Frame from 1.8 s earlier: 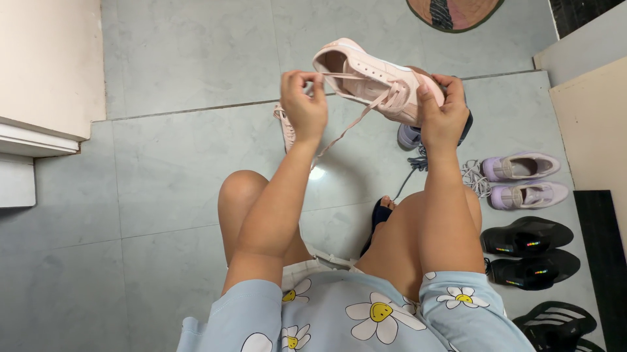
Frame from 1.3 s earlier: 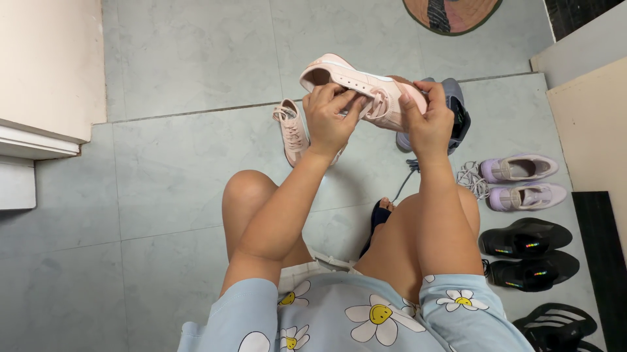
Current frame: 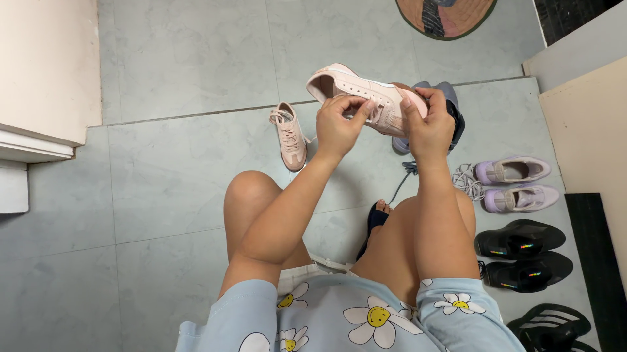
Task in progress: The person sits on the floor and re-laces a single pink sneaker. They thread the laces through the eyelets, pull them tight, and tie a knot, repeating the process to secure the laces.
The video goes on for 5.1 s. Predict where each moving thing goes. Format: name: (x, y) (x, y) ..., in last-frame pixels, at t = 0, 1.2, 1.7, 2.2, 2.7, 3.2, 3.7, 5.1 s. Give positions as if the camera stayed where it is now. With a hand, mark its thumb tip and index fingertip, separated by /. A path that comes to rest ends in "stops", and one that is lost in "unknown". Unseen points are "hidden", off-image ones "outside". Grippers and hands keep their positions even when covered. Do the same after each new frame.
pink sneaker: (368, 98) (364, 84) (360, 89) (421, 72) (422, 62) (359, 97) (352, 91) (360, 97)
pink shoelace: (372, 110) (371, 103) (371, 109) (402, 94) (413, 90) (368, 109) (365, 111) (370, 110)
left hand: (369, 106)/(365, 108) (366, 107)/(363, 103) (364, 110)/(358, 108) (343, 136)/(323, 148) (329, 121)/(318, 110) (361, 108)/(357, 105) (349, 103)/(347, 98) (358, 99)/(348, 100)
right hand: (405, 99)/(418, 92) (398, 94)/(414, 87) (390, 94)/(406, 83) (461, 81)/(471, 81) (470, 83)/(472, 81) (401, 91)/(406, 86) (381, 98)/(396, 88) (403, 96)/(410, 88)

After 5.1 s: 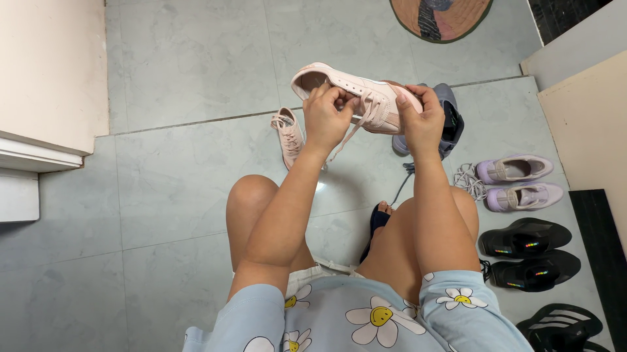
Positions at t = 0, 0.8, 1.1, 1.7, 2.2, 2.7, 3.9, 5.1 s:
pink sneaker: (359, 99) (367, 118) (356, 94) (344, 85) (303, 73) (348, 85) (313, 80) (345, 95)
pink shoelace: (368, 111) (378, 127) (359, 99) (349, 97) (326, 86) (355, 88) (314, 96) (352, 93)
left hand: (356, 100)/(346, 102) (356, 112)/(359, 110) (330, 93)/(336, 91) (315, 90)/(326, 87) (280, 84)/(289, 77) (337, 99)/(341, 91) (300, 95)/(291, 84) (328, 105)/(332, 96)
right hand: (401, 96)/(407, 89) (416, 87)/(432, 80) (379, 114)/(393, 105) (350, 123)/(356, 121) (427, 109)/(427, 120) (360, 95)/(354, 88) (339, 142)/(339, 143) (369, 109)/(373, 104)

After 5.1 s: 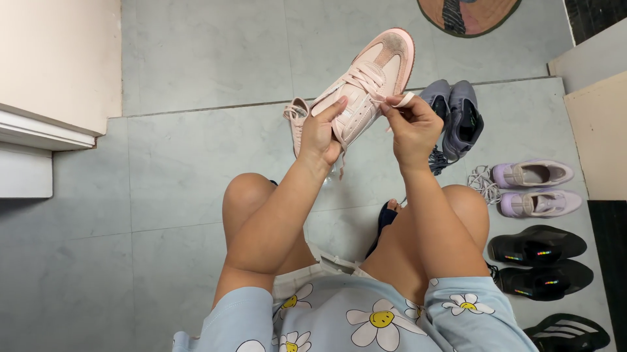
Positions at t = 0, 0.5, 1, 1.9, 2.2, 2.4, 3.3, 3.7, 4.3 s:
pink sneaker: (362, 88) (365, 86) (366, 86) (365, 89) (375, 96) (366, 96) (419, 92) (379, 85) (403, 86)
pink shoelace: (369, 86) (375, 88) (378, 89) (384, 85) (377, 95) (379, 94) (408, 112) (388, 83) (412, 91)
left hand: (343, 98)/(348, 89) (355, 102)/(354, 91) (362, 106)/(356, 91) (380, 113)/(377, 102) (380, 128)/(375, 126) (380, 105)/(378, 98) (330, 189)/(324, 183) (391, 109)/(386, 106) (371, 181)/(378, 179)
right hand: (387, 104)/(391, 99) (384, 105)/(389, 103) (385, 104)/(404, 101) (391, 107)/(409, 101) (398, 99)/(412, 96) (391, 102)/(404, 99) (442, 86)/(467, 86) (406, 95)/(430, 101) (434, 90)/(460, 98)

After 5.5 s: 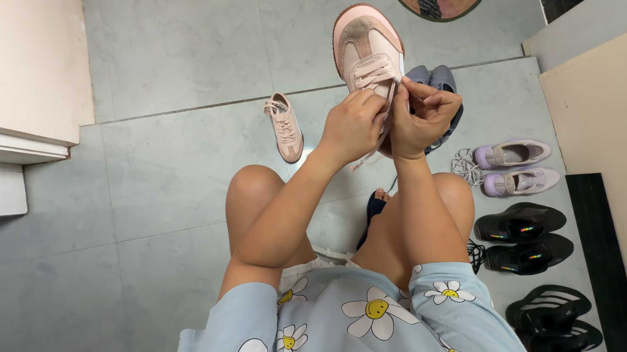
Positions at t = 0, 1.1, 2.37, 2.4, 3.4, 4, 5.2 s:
pink sneaker: (372, 74) (333, 89) (330, 89) (329, 89) (336, 84) (340, 74) (299, 71)
pink shoelace: (377, 76) (336, 86) (342, 93) (341, 94) (331, 93) (330, 81) (344, 115)
left hand: (383, 113)/(381, 108) (307, 60)/(313, 62) (305, 73)/(305, 71) (304, 73)/(305, 70) (292, 79)/(304, 73) (334, 94)/(329, 83) (298, 82)/(287, 70)
right hand: (401, 88)/(427, 99) (364, 102)/(359, 90) (358, 98)/(359, 102) (359, 98)/(360, 102) (330, 118)/(335, 121) (334, 112)/(340, 116) (494, 68)/(496, 51)

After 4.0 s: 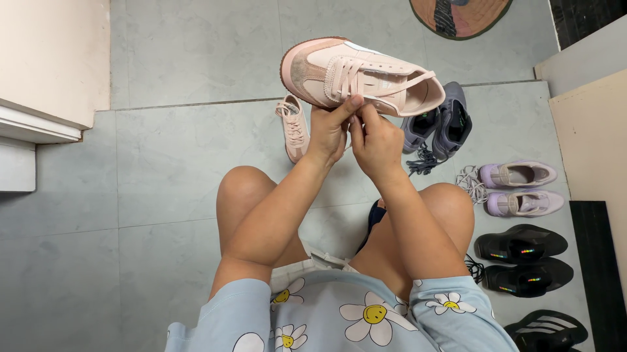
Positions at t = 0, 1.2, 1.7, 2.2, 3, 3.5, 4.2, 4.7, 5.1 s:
pink sneaker: (361, 78) (319, 72) (352, 87) (353, 92) (368, 85) (387, 81) (394, 69) (385, 78) (383, 82)
pink shoelace: (351, 84) (358, 119) (352, 96) (362, 103) (364, 89) (379, 84) (379, 81) (389, 89) (385, 95)
left hand: (353, 98)/(348, 87) (317, 83)/(307, 71) (349, 98)/(340, 88) (350, 99)/(342, 91) (362, 96)/(356, 89) (378, 99)/(376, 90) (375, 99)/(371, 86) (381, 102)/(379, 92) (377, 100)/(374, 94)
right hand: (352, 115)/(357, 119) (513, 86)/(515, 69) (381, 109)/(381, 93) (378, 108)/(376, 111) (378, 105)/(385, 106) (389, 106)/(390, 112) (387, 101)/(395, 101) (383, 111)/(406, 99) (390, 111)/(399, 110)

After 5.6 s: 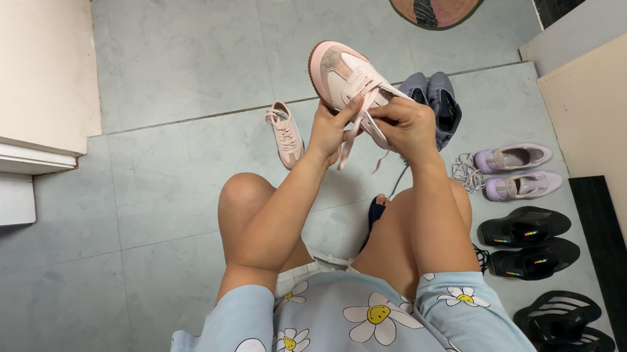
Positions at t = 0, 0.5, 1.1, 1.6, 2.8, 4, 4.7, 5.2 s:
pink sneaker: (362, 91) (327, 81) (337, 79) (335, 85) (345, 94) (349, 117) (355, 118) (359, 122)
pink shoelace: (366, 100) (349, 88) (341, 85) (340, 93) (353, 100) (357, 118) (361, 116) (364, 120)
left hand: (358, 98)/(351, 91) (320, 82)/(312, 76) (330, 86)/(321, 76) (310, 82)/(313, 77) (327, 87)/(327, 83) (343, 96)/(334, 91) (346, 93)/(346, 95) (349, 96)/(350, 103)
right hand: (372, 120)/(371, 107) (435, 89)/(438, 92) (380, 112)/(377, 103) (368, 110)/(371, 107) (367, 117)/(368, 113) (366, 134)/(360, 126) (369, 139)/(369, 129) (372, 134)/(374, 131)

